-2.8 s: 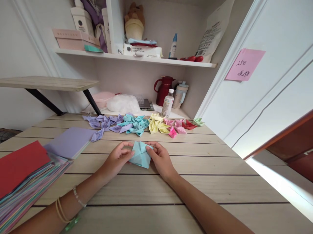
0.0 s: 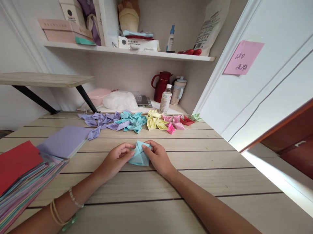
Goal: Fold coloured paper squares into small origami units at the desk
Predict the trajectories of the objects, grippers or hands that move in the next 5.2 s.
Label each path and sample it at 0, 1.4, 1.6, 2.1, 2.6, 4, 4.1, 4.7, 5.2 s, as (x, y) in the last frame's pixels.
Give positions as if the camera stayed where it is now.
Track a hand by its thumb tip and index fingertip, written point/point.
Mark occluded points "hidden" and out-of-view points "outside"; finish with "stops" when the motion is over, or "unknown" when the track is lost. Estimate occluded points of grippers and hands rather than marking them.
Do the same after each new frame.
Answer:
light blue origami paper: (140, 154) (140, 152) (139, 152) (138, 155) (134, 149) (137, 155) stops
left hand: (135, 152)/(135, 149) (134, 151)/(133, 148) (135, 152)/(135, 145) (137, 159)/(136, 148) (135, 154)/(134, 145) (138, 157)/(137, 147) (139, 159)/(138, 148) stops
right hand: (143, 146)/(142, 150) (145, 146)/(144, 143) (144, 146)/(143, 141) (145, 148)/(143, 149) (139, 153)/(137, 146) (140, 150)/(140, 155) (140, 150)/(139, 155) (140, 150)/(140, 157) (140, 150)/(140, 158)

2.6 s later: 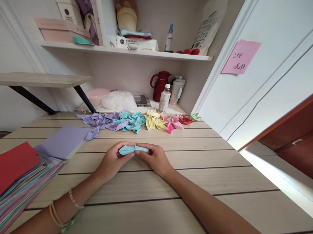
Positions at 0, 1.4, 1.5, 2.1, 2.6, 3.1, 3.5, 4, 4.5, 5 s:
light blue origami paper: (133, 150) (136, 155) (137, 157) (137, 157) (137, 157) (137, 157) (136, 157) (137, 157) (139, 157) (137, 153)
left hand: (134, 154)/(133, 146) (137, 158)/(136, 148) (137, 159)/(137, 148) (138, 161)/(139, 151) (138, 161)/(139, 151) (137, 161)/(138, 152) (138, 161)/(138, 153) (139, 161)/(139, 151) (140, 162)/(139, 153) (137, 156)/(138, 148)
right hand: (138, 153)/(136, 146) (138, 150)/(139, 155) (138, 150)/(138, 155) (138, 150)/(139, 157) (139, 150)/(139, 158) (138, 150)/(139, 159) (138, 151)/(139, 159) (138, 150)/(139, 157) stops

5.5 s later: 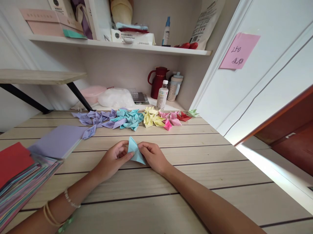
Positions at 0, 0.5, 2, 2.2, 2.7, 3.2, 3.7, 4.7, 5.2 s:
light blue origami paper: (135, 151) (135, 151) (131, 151) (131, 151) (136, 154) (136, 155) (134, 158) (131, 147) (133, 149)
left hand: (134, 153)/(134, 145) (134, 153)/(135, 145) (132, 148)/(133, 145) (132, 148)/(133, 145) (134, 153)/(137, 151) (132, 149)/(135, 143) (133, 154)/(133, 142) (129, 148)/(127, 144) (128, 147)/(129, 146)
right hand: (139, 147)/(138, 155) (140, 148)/(136, 156) (136, 153)/(132, 153) (136, 154)/(131, 153) (137, 151)/(139, 155) (139, 151)/(132, 153) (142, 155)/(128, 147) (137, 150)/(139, 145) (139, 144)/(139, 147)

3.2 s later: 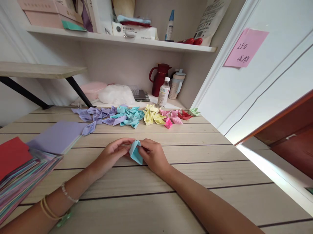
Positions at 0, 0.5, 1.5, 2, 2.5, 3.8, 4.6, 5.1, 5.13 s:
light blue origami paper: (136, 152) (133, 155) (131, 144) (133, 146) (133, 147) (132, 152) stops
left hand: (131, 147)/(135, 140) (133, 152)/(133, 139) (129, 145)/(127, 141) (127, 144)/(129, 143) (130, 146)/(128, 143) (133, 147)/(132, 143) stops
right hand: (139, 149)/(132, 150) (141, 152)/(128, 144) (137, 147)/(138, 143) (139, 142)/(139, 144) (136, 146)/(139, 146) (134, 150)/(137, 152) stops

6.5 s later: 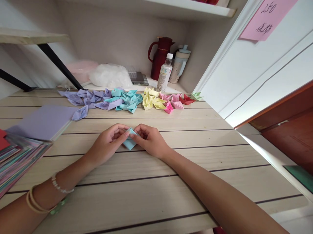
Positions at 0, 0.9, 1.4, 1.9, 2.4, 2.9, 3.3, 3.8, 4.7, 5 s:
light blue origami paper: (130, 140) (130, 140) (130, 140) (130, 141) (130, 141) (130, 140) (130, 139) (131, 141) (129, 136) (129, 131)
left hand: (130, 133)/(130, 131) (130, 133)/(130, 130) (130, 133)/(131, 131) (130, 134)/(131, 131) (130, 134)/(131, 131) (130, 135)/(131, 131) (129, 134)/(128, 130) (129, 135)/(130, 128) (126, 130)/(122, 126) (128, 133)/(125, 128)
right hand: (131, 136)/(134, 139) (131, 136)/(134, 138) (131, 136)/(134, 139) (131, 137)/(134, 139) (131, 137)/(133, 139) (131, 138)/(134, 140) (133, 133)/(134, 129) (135, 136)/(134, 131) (134, 131)/(132, 130) (132, 136)/(132, 129)

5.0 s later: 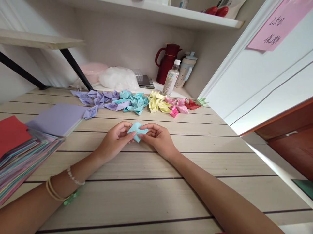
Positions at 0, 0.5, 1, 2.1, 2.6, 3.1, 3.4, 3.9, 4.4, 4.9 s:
light blue origami paper: (137, 131) (136, 134) (137, 132) (139, 134) (139, 136) (139, 140) (139, 138) stops
left hand: (137, 133)/(133, 129) (135, 133)/(135, 128) (137, 136)/(136, 129) (136, 133)/(137, 133) (135, 133)/(135, 138) (136, 134)/(134, 143) (138, 136)/(139, 133) (137, 135)/(139, 130) (138, 136)/(139, 132) (138, 137)/(140, 135)
right hand: (140, 136)/(140, 130) (138, 142)/(138, 132) (140, 136)/(139, 128) (139, 137)/(139, 136) (139, 137)/(140, 141) (143, 130)/(143, 142) (143, 131)/(140, 139) (141, 134)/(137, 135) (141, 134)/(138, 138) (142, 135)/(138, 140)

